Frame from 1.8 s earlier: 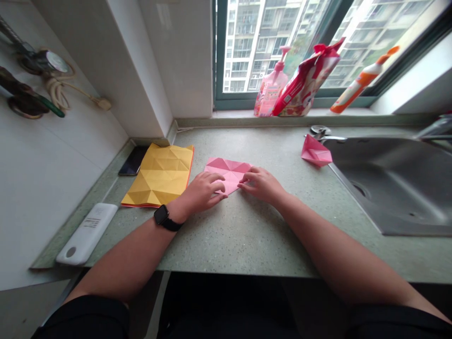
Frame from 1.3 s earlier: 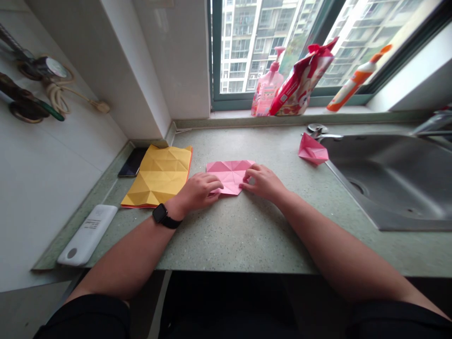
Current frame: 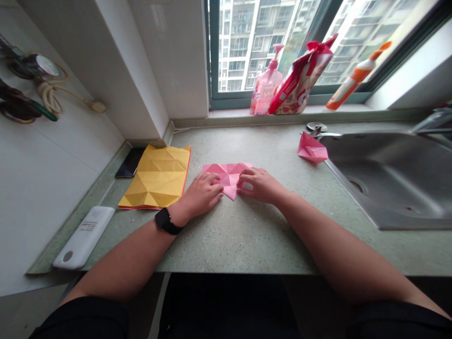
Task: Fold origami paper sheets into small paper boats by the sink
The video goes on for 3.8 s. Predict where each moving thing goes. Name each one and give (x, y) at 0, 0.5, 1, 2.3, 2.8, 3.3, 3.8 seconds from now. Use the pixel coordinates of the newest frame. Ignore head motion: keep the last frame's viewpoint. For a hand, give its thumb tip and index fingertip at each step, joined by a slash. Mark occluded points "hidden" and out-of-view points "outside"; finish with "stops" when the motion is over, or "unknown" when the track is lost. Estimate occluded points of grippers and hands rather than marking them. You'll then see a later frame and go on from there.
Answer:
left hand: (222, 195)/(222, 193) (225, 203)/(228, 197) (229, 207)/(234, 201) (204, 179)/(203, 177) (229, 206)/(238, 201) (230, 209)/(235, 203) (229, 203)/(230, 202)
right hand: (238, 189)/(239, 188) (237, 191)/(230, 191) (232, 192)/(231, 190) (233, 193)/(232, 191) (235, 186)/(229, 188) (235, 181)/(229, 179) (235, 182)/(229, 180)

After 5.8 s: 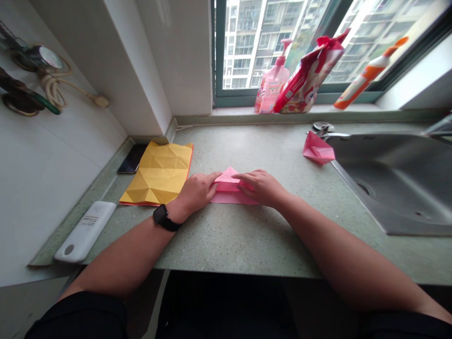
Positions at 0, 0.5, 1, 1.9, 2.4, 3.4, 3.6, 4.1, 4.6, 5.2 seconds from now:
left hand: (217, 185)/(222, 174) (213, 182)/(223, 176) (224, 193)/(231, 191) (226, 198)/(231, 194) (227, 199)/(232, 194) (228, 200)/(234, 192) (227, 198)/(231, 193) (212, 188)/(207, 193) (205, 182)/(208, 177) (214, 185)/(215, 187)
right hand: (239, 186)/(231, 179) (241, 183)/(231, 173) (237, 184)/(233, 181) (244, 188)/(241, 173) (259, 189)/(257, 167) (237, 189)/(230, 189) (236, 188)/(231, 189) (237, 190)/(230, 189) (237, 190)/(232, 190) (237, 190)/(232, 183)

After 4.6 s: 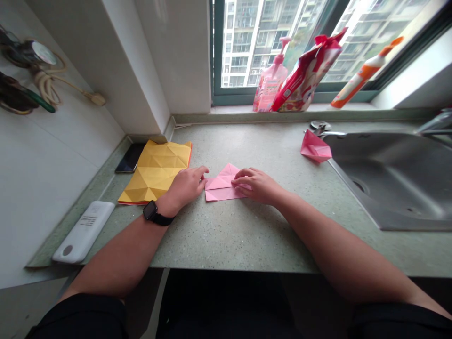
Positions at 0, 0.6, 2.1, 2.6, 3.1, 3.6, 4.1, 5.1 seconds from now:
pink origami sheet: (227, 185) (230, 182) (245, 175) (242, 179) (234, 173) (225, 176) (227, 179) (228, 181)
left hand: (205, 180)/(208, 175) (214, 183)/(215, 185) (228, 197)/(225, 177) (224, 197)/(223, 187) (219, 182)/(217, 186) (220, 184)/(219, 175) (220, 194)/(224, 193) (215, 183)/(223, 178)
right hand: (236, 189)/(231, 188) (236, 189)/(231, 181) (243, 171)/(242, 172) (239, 176)/(239, 177) (245, 164)/(242, 160) (242, 177)/(237, 176) (237, 192)/(234, 191) (243, 185)/(236, 182)

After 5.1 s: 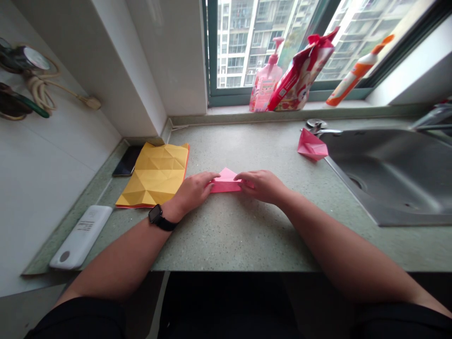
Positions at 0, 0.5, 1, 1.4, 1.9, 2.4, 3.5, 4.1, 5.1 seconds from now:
pink origami sheet: (226, 182) (228, 181) (227, 179) (232, 181) (232, 182) (230, 179) (225, 180) (227, 179) (215, 176)
left hand: (213, 184)/(221, 178) (218, 193)/(229, 193) (225, 199)/(229, 196) (224, 199)/(228, 198) (224, 200)/(228, 198) (226, 201)/(231, 194) (210, 183)/(208, 184) (226, 208)/(228, 192) (225, 206)/(228, 189)
right hand: (241, 185)/(234, 182) (238, 184)/(232, 180) (232, 188)/(233, 185) (242, 188)/(241, 175) (261, 186)/(258, 172) (240, 181)/(234, 182) (233, 191)/(230, 191) (235, 184)/(229, 178) (237, 188)/(236, 191)

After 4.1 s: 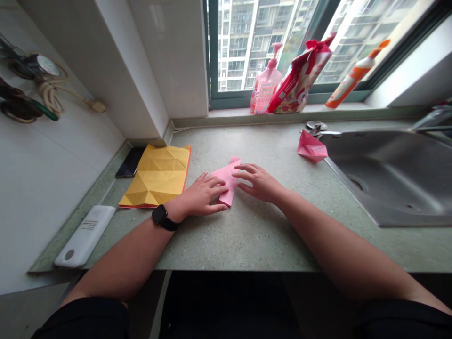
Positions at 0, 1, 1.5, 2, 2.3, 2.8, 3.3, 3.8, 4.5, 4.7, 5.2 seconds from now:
pink origami sheet: (227, 180) (216, 177) (217, 178) (216, 177) (216, 178) (219, 179) (216, 177) (230, 181) (234, 174) stops
left hand: (227, 209)/(229, 192) (226, 206)/(229, 190) (228, 209)/(232, 191) (230, 207)/(233, 191) (229, 206)/(233, 192) (229, 206)/(233, 193) (229, 205)/(233, 192) (220, 192)/(216, 185) (221, 198)/(223, 192) (221, 195)/(221, 195) (225, 195)/(225, 197)
right hand: (236, 185)/(230, 179) (238, 189)/(236, 192) (238, 184)/(238, 185) (234, 187)/(233, 179) (236, 186)/(235, 174) (247, 183)/(244, 171) (237, 190)/(232, 193) (250, 177)/(247, 181) (233, 192)/(227, 189) stops

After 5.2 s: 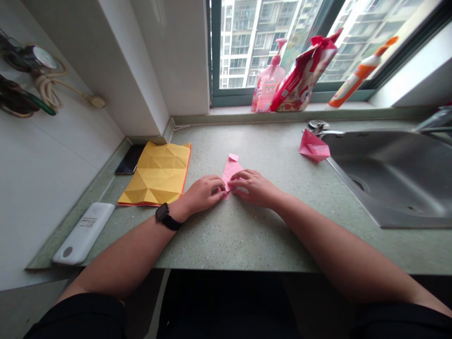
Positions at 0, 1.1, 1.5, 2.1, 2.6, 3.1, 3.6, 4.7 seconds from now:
left hand: (226, 193)/(225, 195) (219, 193)/(225, 195) (222, 201)/(225, 197) (216, 203)/(214, 204) (216, 200)/(217, 197) (219, 202)/(219, 191) (214, 179)/(215, 181) (213, 183)/(217, 176)
right hand: (233, 192)/(227, 189) (233, 196)/(226, 193) (234, 195)/(227, 195) (233, 195)/(226, 194) (242, 186)/(233, 171) (241, 176)/(239, 175) (239, 175)/(237, 170) (250, 169)/(247, 158)

